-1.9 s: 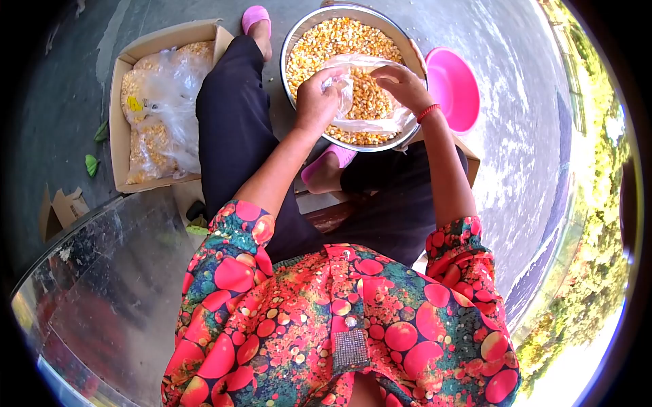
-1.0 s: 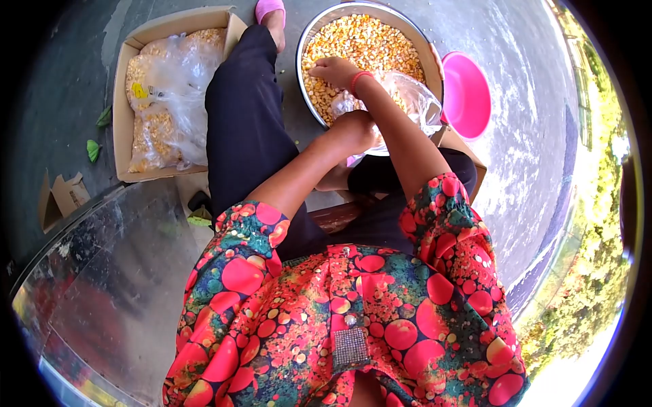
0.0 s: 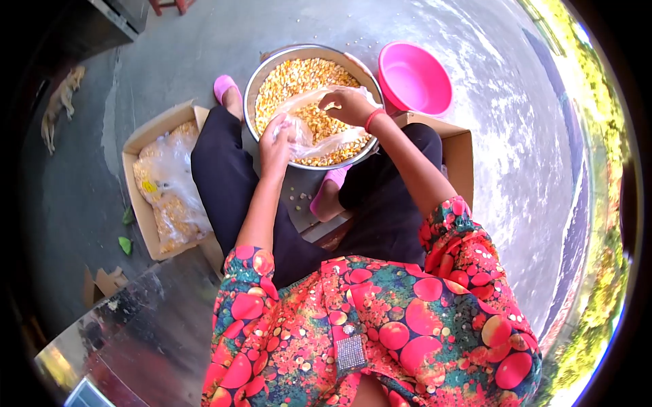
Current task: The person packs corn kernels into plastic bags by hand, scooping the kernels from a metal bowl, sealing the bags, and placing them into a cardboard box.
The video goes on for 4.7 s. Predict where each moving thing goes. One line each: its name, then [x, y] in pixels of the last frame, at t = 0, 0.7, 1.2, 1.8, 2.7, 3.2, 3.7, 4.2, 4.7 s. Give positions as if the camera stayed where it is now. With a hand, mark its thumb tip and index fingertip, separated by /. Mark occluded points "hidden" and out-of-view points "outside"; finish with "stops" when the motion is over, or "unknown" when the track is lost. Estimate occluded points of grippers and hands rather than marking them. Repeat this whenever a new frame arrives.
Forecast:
clear plastic bag: [318, 124] [323, 110] [333, 109] [340, 113] stops
left hand: [285, 128]/[286, 115] [276, 115]/[273, 107] [295, 122]/[296, 120] [319, 127]/[327, 125] [334, 133]/[338, 136] [337, 140]/[337, 147] [336, 146]/[331, 149] [337, 147]/[334, 152] [341, 149]/[338, 152]
right hand: [329, 111]/[321, 107] [363, 103]/[357, 108] [343, 153]/[344, 150] [344, 145]/[348, 145] [339, 143]/[335, 140] [335, 151]/[335, 149] [339, 158]/[338, 156] stops

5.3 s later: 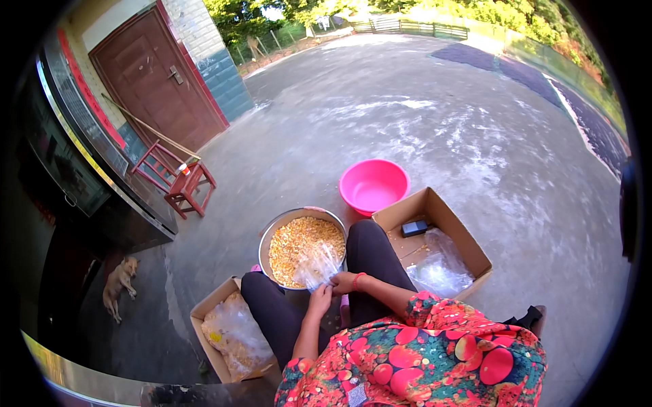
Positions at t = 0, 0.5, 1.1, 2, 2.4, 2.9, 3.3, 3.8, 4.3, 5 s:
left hand: [329, 285]/[331, 285] [330, 285]/[330, 284] [330, 285]/[332, 284] [329, 284]/[331, 287] [331, 285]/[331, 286] [331, 285]/[331, 286] [330, 283]/[331, 285] [336, 278]/[322, 266] [363, 276]/[334, 257] [374, 281]/[341, 252]
right hand: [331, 293]/[334, 291] [331, 294]/[333, 292] [331, 293]/[335, 291] [332, 294]/[336, 291] [331, 293]/[335, 292] [331, 294]/[335, 290] [332, 291]/[335, 287] [330, 266]/[328, 269] stops

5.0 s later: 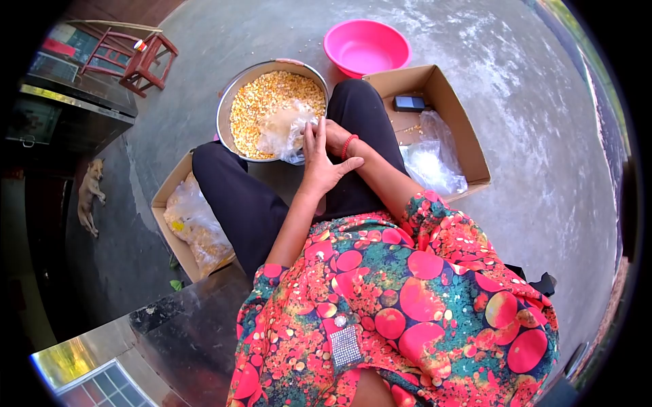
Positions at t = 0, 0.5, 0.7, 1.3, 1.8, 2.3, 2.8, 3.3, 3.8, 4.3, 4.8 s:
clear plastic bag: [286, 129] [285, 129] [286, 129] [283, 131] [283, 130] [282, 130] [283, 128] [268, 127] [233, 94] [249, 103] [242, 103]
left hand: [361, 161]/[318, 117] [353, 159]/[322, 120] [357, 161]/[322, 120] [365, 161]/[321, 115] [356, 162]/[328, 118] [368, 166]/[337, 114] [331, 160]/[336, 121] [287, 132]/[295, 135] [187, 91]/[188, 79] [218, 115]/[218, 105] [210, 112]/[213, 103]
right hand: [301, 129]/[299, 135] [303, 128]/[300, 134] [304, 128]/[300, 134] [309, 131]/[306, 136] [308, 131]/[305, 135] [314, 132]/[310, 135] [310, 127]/[306, 129] [288, 120]/[279, 118] [261, 46]/[254, 36] [290, 69]/[286, 62] [245, 156]/[239, 152]

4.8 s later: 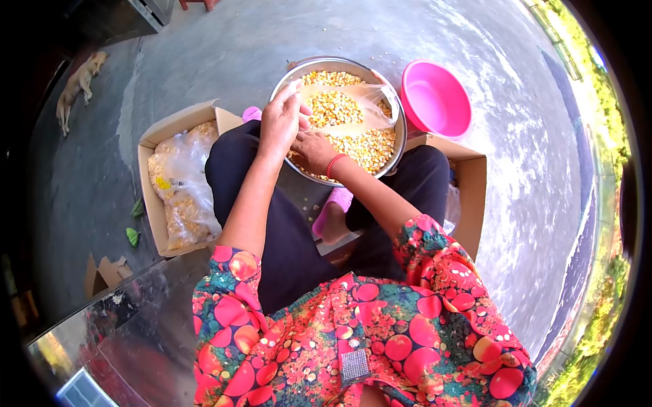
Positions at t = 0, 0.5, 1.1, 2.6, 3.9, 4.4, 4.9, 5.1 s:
right hand: [293, 156]/[287, 148] [324, 152]/[323, 148] [355, 110]/[347, 119] [329, 158]/[335, 156] [340, 95]/[333, 109] [316, 160]/[308, 152] [326, 165]/[331, 162] [334, 143]/[336, 147]

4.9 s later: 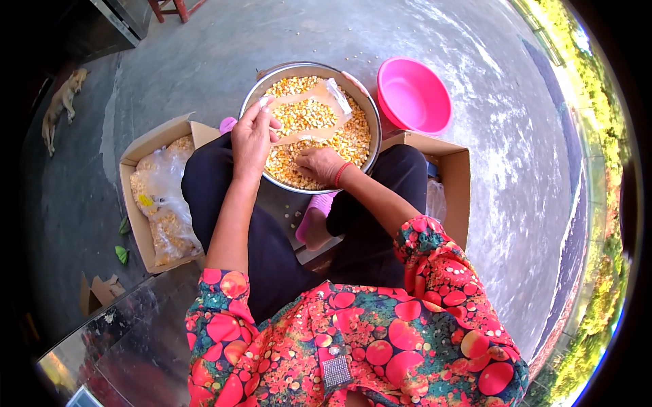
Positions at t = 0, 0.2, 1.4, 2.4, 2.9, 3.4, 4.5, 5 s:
right hand: [300, 170]/[305, 167] [306, 147]/[309, 152] [314, 95]/[310, 110] [291, 181]/[293, 175] [335, 134]/[329, 139] [319, 65]/[309, 75] [298, 180]/[300, 177] [326, 142]/[331, 147]

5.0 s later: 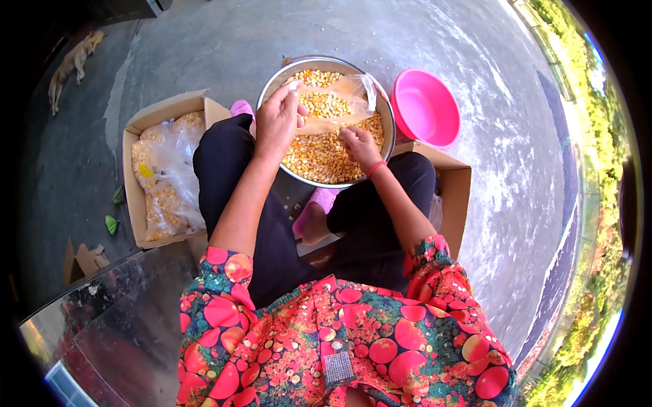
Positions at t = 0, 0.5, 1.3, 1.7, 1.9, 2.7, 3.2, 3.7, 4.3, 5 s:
clear plastic bag: [328, 105] [327, 106] [327, 111] [328, 113] [328, 107] [323, 143] [329, 143] [324, 147] [330, 144] [313, 140]
right hand: [339, 133]/[342, 139] [377, 55]/[367, 64] [372, 104]/[373, 89] [378, 125]/[382, 125] [385, 99]/[383, 105] [354, 131]/[355, 125] [355, 134]/[352, 109] [347, 136]/[338, 128] [363, 139]/[361, 141] [368, 143]/[363, 144]

